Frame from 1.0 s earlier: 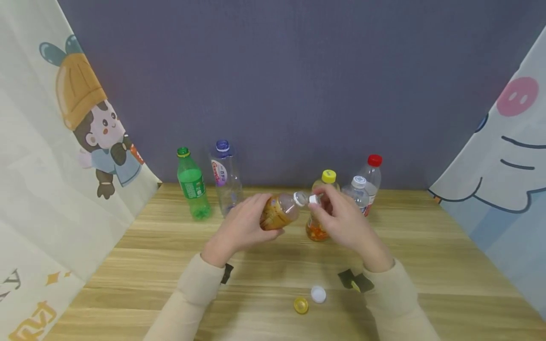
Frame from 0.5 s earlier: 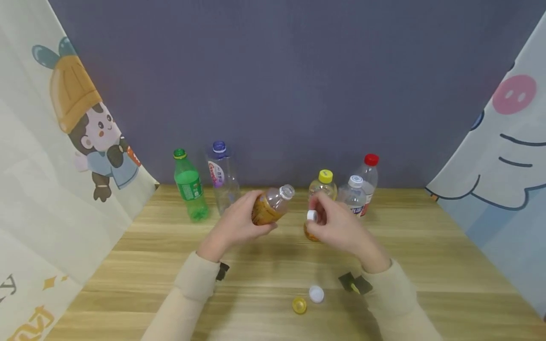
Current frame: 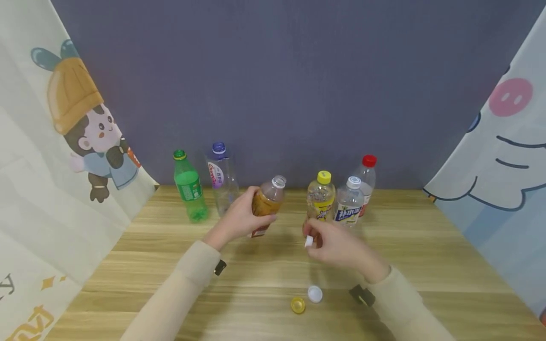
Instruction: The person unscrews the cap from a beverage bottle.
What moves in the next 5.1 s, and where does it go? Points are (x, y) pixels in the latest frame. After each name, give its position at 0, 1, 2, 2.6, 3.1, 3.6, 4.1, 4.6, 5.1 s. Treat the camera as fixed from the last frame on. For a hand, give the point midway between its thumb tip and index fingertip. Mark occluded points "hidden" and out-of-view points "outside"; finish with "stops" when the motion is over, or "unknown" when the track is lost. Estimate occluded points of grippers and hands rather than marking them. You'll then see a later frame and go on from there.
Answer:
amber tea bottle with red-brown label: (265, 206) (265, 203) (266, 196) (265, 193) stops
white bottle cap: (309, 242) (306, 259) (310, 269) (308, 273) stops
left hand: (271, 205) (269, 201) (269, 197) (267, 195) (265, 192) (275, 210) (314, 205) (323, 204) (320, 205)
right hand: (310, 245) (308, 264) (314, 272) (312, 271) (323, 254) (332, 226) (331, 182) (326, 174) (325, 180)

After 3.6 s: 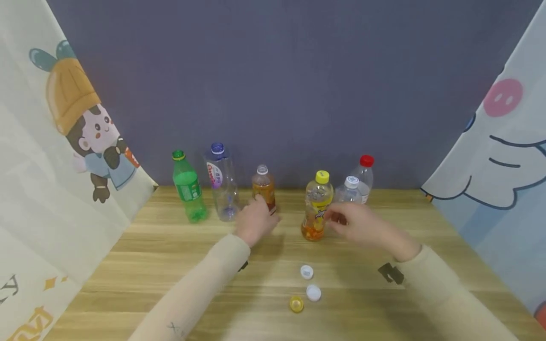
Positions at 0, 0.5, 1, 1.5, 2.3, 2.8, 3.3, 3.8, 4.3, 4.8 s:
clear bottle with yellow label: (317, 207) (317, 207) (318, 207) (317, 206) (288, 201) (283, 206) (281, 206) (283, 215) (282, 219) (282, 220)
left hand: (273, 210) (312, 204) (321, 204) (319, 205) (290, 206) (279, 209) (275, 210) (277, 219) (278, 224) (281, 225)
right hand: (330, 225) (329, 183) (324, 174) (323, 180) (318, 179) (319, 190) (326, 197) (327, 204) stops

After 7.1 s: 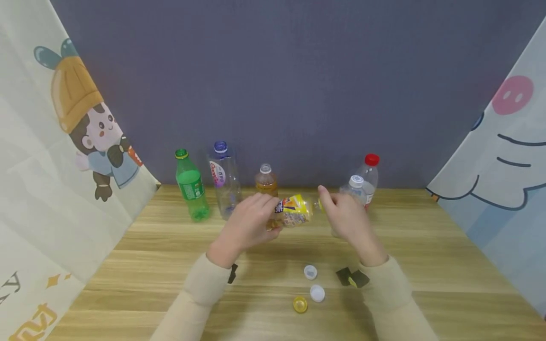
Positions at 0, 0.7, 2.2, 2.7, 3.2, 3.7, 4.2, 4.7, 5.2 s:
bright yellow bottle cap: hidden hidden (320, 205) (319, 203) (318, 201) (316, 194) (317, 198) (318, 196) (319, 201)
right hand: (330, 202) (325, 204) (330, 204) (325, 203) (325, 203) (319, 193) (326, 202) (321, 195) (324, 198)

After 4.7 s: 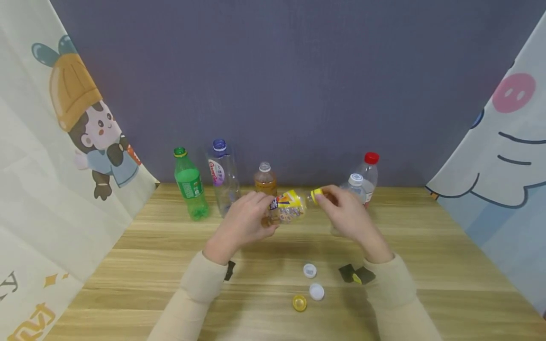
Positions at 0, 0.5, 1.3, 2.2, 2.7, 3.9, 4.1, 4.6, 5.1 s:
bright yellow bottle cap: (317, 195) (319, 200) (319, 200) (319, 201) (317, 198) (320, 202) (320, 200) (321, 209) (321, 218)
right hand: (321, 194) (323, 197) (327, 198) (322, 196) (321, 192) (323, 196) (325, 193) (328, 193) (318, 224)

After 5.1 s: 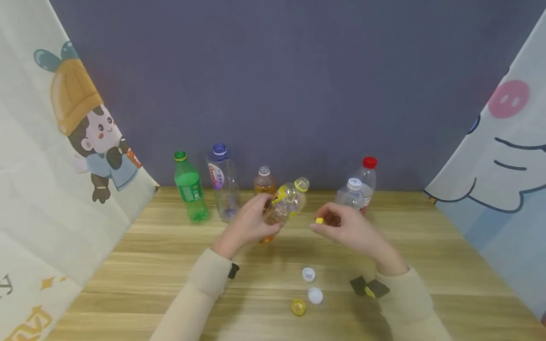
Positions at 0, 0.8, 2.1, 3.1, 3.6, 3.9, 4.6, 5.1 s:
clear bottle with yellow label: (281, 208) (288, 207) (296, 195) (299, 190) stops
bright yellow bottle cap: (320, 221) (324, 259) (331, 283) stops
clear white-capped bottle with blue and white label: (349, 201) (349, 201) (349, 201) (349, 201) (349, 201) (349, 201) (347, 209) (346, 212)
left hand: (280, 214) (290, 211) (299, 199) (301, 209) (321, 230) (332, 220) (348, 211) (350, 218)
right hand: (317, 227) (323, 265) (335, 292) (335, 289) (343, 279) (347, 269) (349, 231) (357, 196)

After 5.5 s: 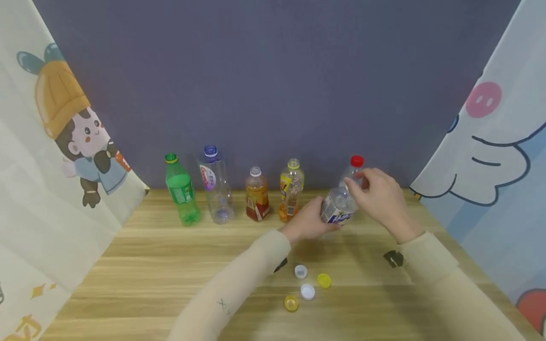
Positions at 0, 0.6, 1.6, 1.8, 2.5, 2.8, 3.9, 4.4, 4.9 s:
clear white-capped bottle with blue and white label: (336, 209) (314, 205) (279, 213) (279, 216) (280, 218) (279, 219) (278, 216) (276, 223) (277, 215)
left hand: (338, 215) (318, 210) (274, 219) (273, 222) (277, 225) (277, 226) (275, 222) (277, 230) (273, 219)
right hand: (354, 181) (351, 191) (322, 202) stops

